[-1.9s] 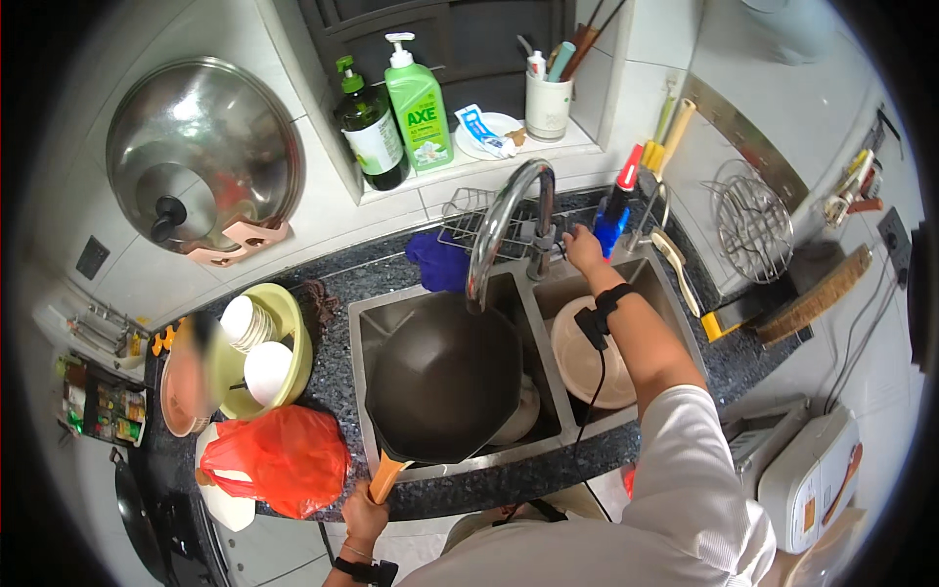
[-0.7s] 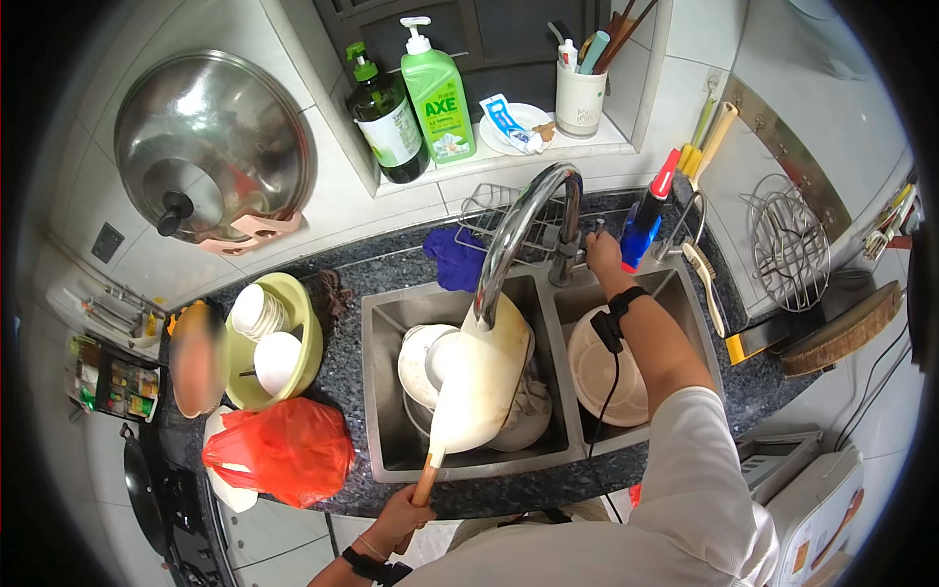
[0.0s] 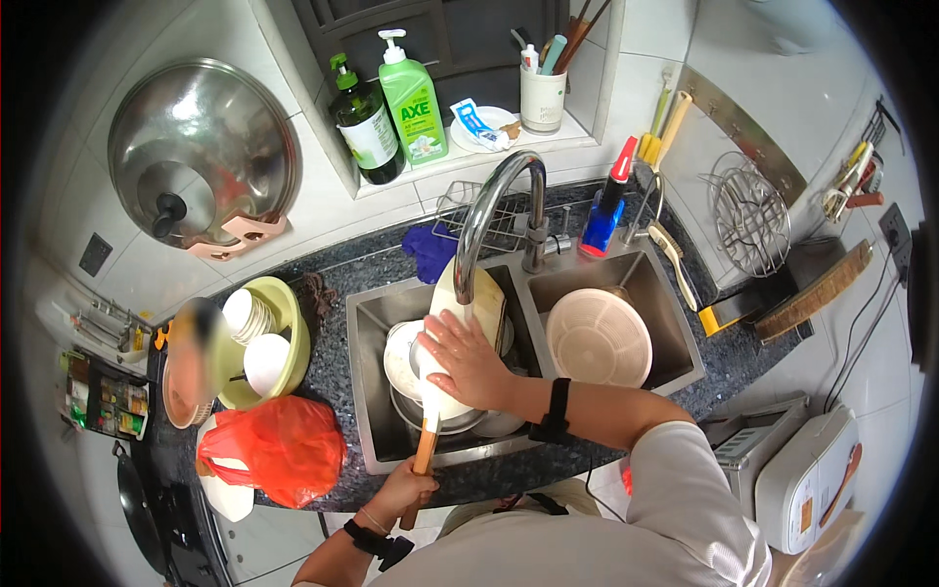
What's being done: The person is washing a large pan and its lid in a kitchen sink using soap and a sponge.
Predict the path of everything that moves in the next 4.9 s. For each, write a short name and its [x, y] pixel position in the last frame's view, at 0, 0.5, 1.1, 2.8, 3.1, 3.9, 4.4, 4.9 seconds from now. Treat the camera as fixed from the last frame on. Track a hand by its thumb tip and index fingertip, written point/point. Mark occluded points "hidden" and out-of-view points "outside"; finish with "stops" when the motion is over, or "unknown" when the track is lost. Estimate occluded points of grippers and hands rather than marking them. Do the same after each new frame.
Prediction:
cream wok with wooden handle: [461, 345] [452, 343] [444, 355] [456, 359] [464, 357] [481, 356] [489, 356] [458, 361]
left hand: [437, 486]/[430, 473] [436, 483]/[430, 469] [416, 508]/[414, 495] [437, 467]/[432, 461] [448, 460]/[447, 453] [454, 451]/[454, 448] [440, 485]/[437, 477] [385, 498]/[375, 474]
right hand: [435, 377]/[424, 337] [435, 379]/[420, 340] [499, 301]/[491, 298] [455, 351]/[454, 309] [452, 346]/[440, 317] [463, 345]/[457, 302] [487, 278]/[483, 283] [542, 336]/[524, 308]

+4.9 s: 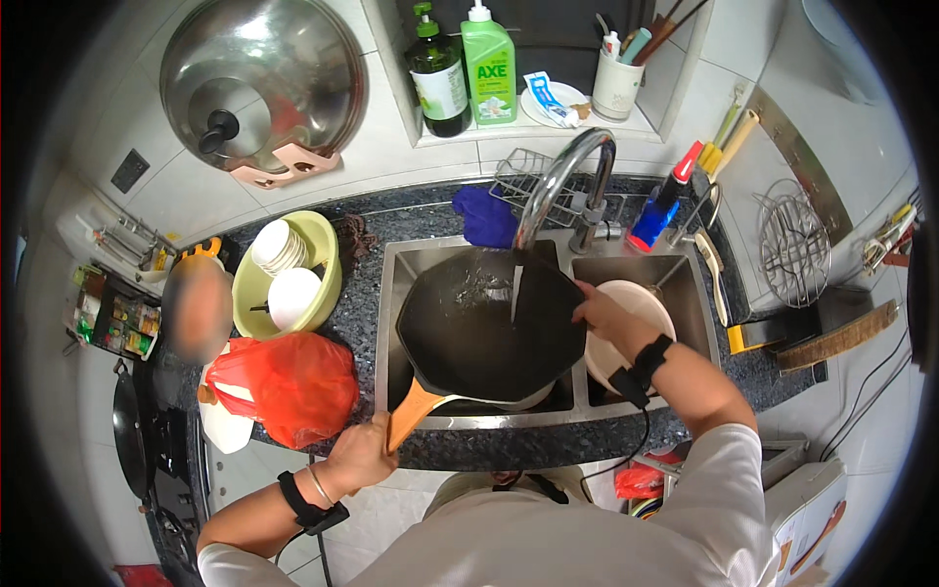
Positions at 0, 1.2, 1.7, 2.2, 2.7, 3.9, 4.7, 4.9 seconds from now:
cream wok with wooden handle: [490, 326] [470, 310] [477, 329] [469, 324] [470, 323] [451, 319] [462, 316] [469, 314]
left hand: [391, 453]/[386, 426] [379, 418]/[378, 411] [391, 427]/[390, 417] [397, 433]/[395, 424] [372, 420]/[368, 407] [357, 415]/[351, 413] [352, 407]/[349, 399] [357, 400]/[354, 395]
right hand: [574, 318]/[562, 287] [526, 275]/[524, 255] [485, 325]/[473, 298] [519, 273]/[518, 267] [550, 281]/[535, 289] [535, 285]/[521, 295] [539, 266]/[515, 279] [543, 262]/[520, 278]

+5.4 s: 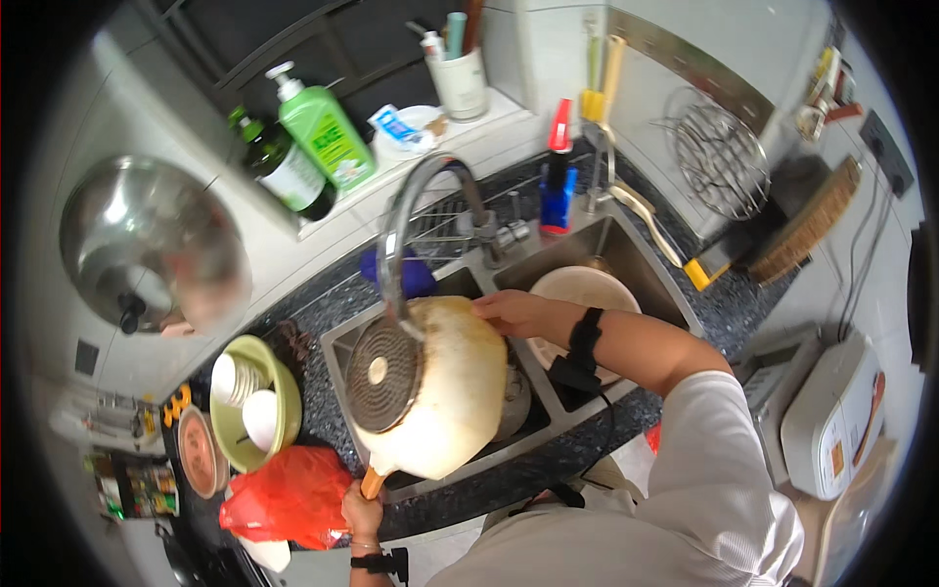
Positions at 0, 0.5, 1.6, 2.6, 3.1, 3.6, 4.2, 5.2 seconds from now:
cream wok with wooden handle: [425, 384] [420, 389] [418, 375] [439, 384] [441, 387] [442, 368] [436, 357] [418, 363]
left hand: [379, 488]/[368, 486] [383, 500]/[382, 495] [429, 505]/[426, 496] [425, 499]/[422, 487] [422, 506]/[419, 497] [433, 486]/[428, 480] [453, 481]/[445, 471] [443, 516]/[440, 503]
right hand: [472, 307]/[461, 311] [461, 323]/[453, 324] [425, 363]/[419, 342] [434, 352]/[420, 334] [445, 351]/[448, 323] [432, 363]/[422, 340] [433, 360]/[418, 347] [484, 297]/[481, 284]

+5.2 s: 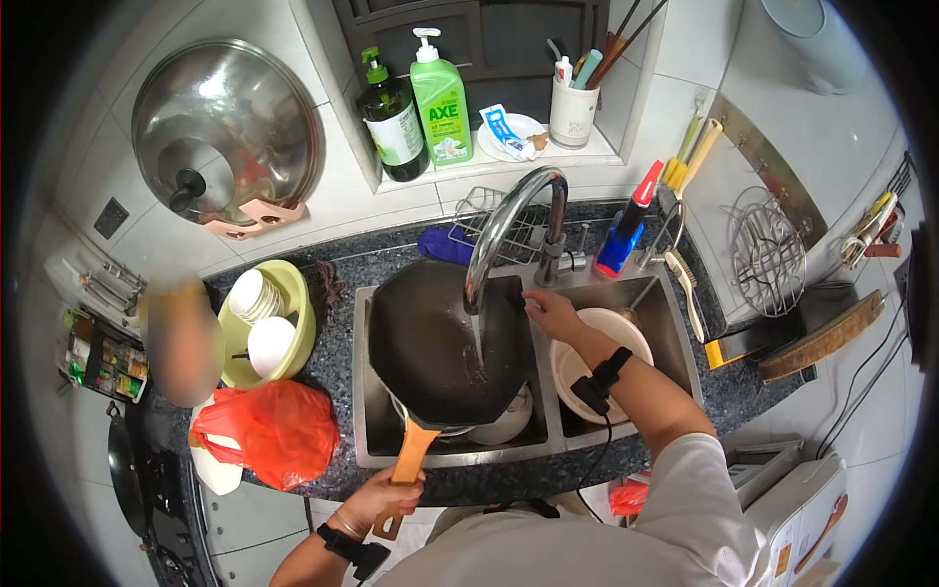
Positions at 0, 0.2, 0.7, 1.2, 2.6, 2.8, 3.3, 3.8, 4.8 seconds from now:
cream wok with wooden handle: [449, 345] [451, 362] [482, 378] [449, 397] [461, 416] stops
left hand: [421, 494]/[422, 480] [407, 514]/[416, 501] [415, 507]/[413, 496] [355, 492]/[351, 481] [376, 526]/[367, 512] [378, 529]/[369, 515] [379, 531]/[372, 518] [378, 531]/[372, 519] [377, 519]/[370, 506]
right hand: [526, 308]/[526, 295] [522, 326]/[525, 314] [567, 368]/[559, 340] [534, 395]/[527, 371] [524, 284]/[522, 293] [584, 243]/[596, 245] [579, 234]/[587, 242] [555, 266]/[558, 263] [548, 441]/[537, 421]

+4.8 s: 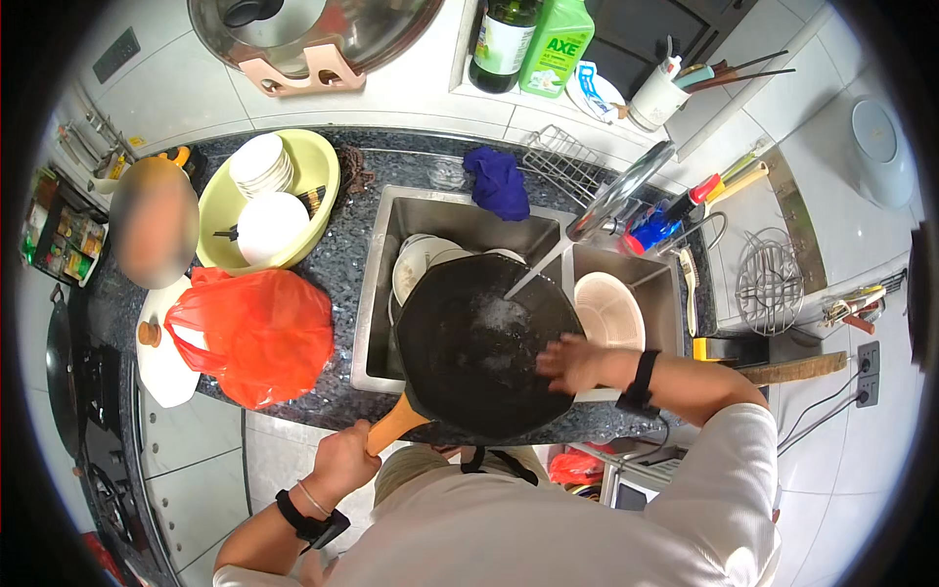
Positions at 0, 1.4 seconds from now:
cream wok with wooden handle: [489, 346] [508, 306]
left hand: [372, 453]/[365, 437] [362, 382]/[363, 368]
right hand: [553, 390]/[540, 367] [580, 326]/[574, 307]

